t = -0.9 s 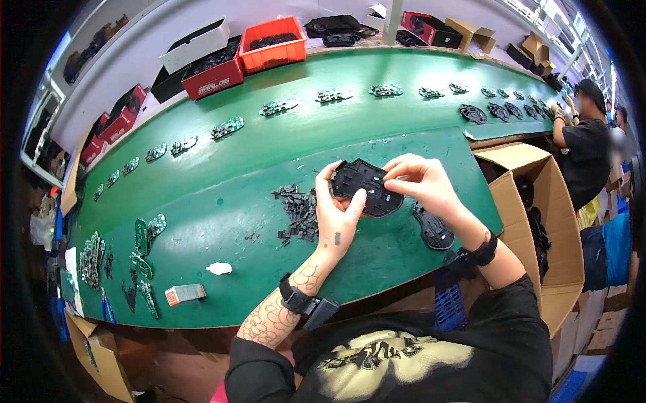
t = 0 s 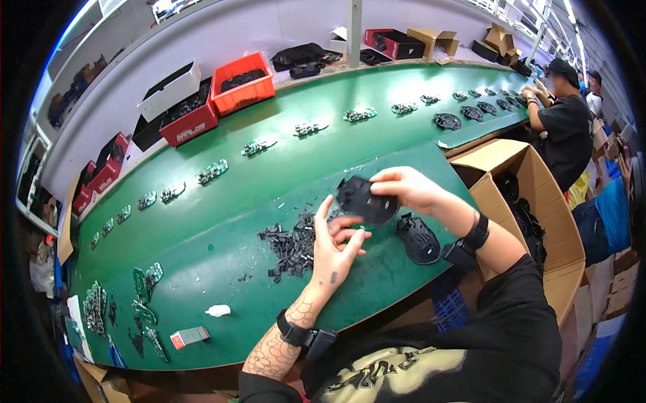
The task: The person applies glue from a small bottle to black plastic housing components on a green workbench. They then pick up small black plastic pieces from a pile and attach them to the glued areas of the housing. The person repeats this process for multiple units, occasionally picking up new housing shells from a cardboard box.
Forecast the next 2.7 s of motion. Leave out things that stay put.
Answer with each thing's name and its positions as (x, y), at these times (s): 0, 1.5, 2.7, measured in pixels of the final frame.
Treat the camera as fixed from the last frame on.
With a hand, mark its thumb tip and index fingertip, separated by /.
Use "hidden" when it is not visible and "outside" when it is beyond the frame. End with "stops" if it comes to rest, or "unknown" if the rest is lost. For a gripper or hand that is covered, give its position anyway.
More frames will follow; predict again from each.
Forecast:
black plastic mouse housing: (367, 199) (416, 133) (416, 133)
black plastic mouse housing: (418, 239) (392, 256) (381, 271)
left hand: (360, 232)/(330, 199) (383, 251)/(371, 225) (388, 238)/(400, 227)
right hand: (374, 190)/(367, 189) (390, 241)/(386, 227) (337, 197)/(329, 194)

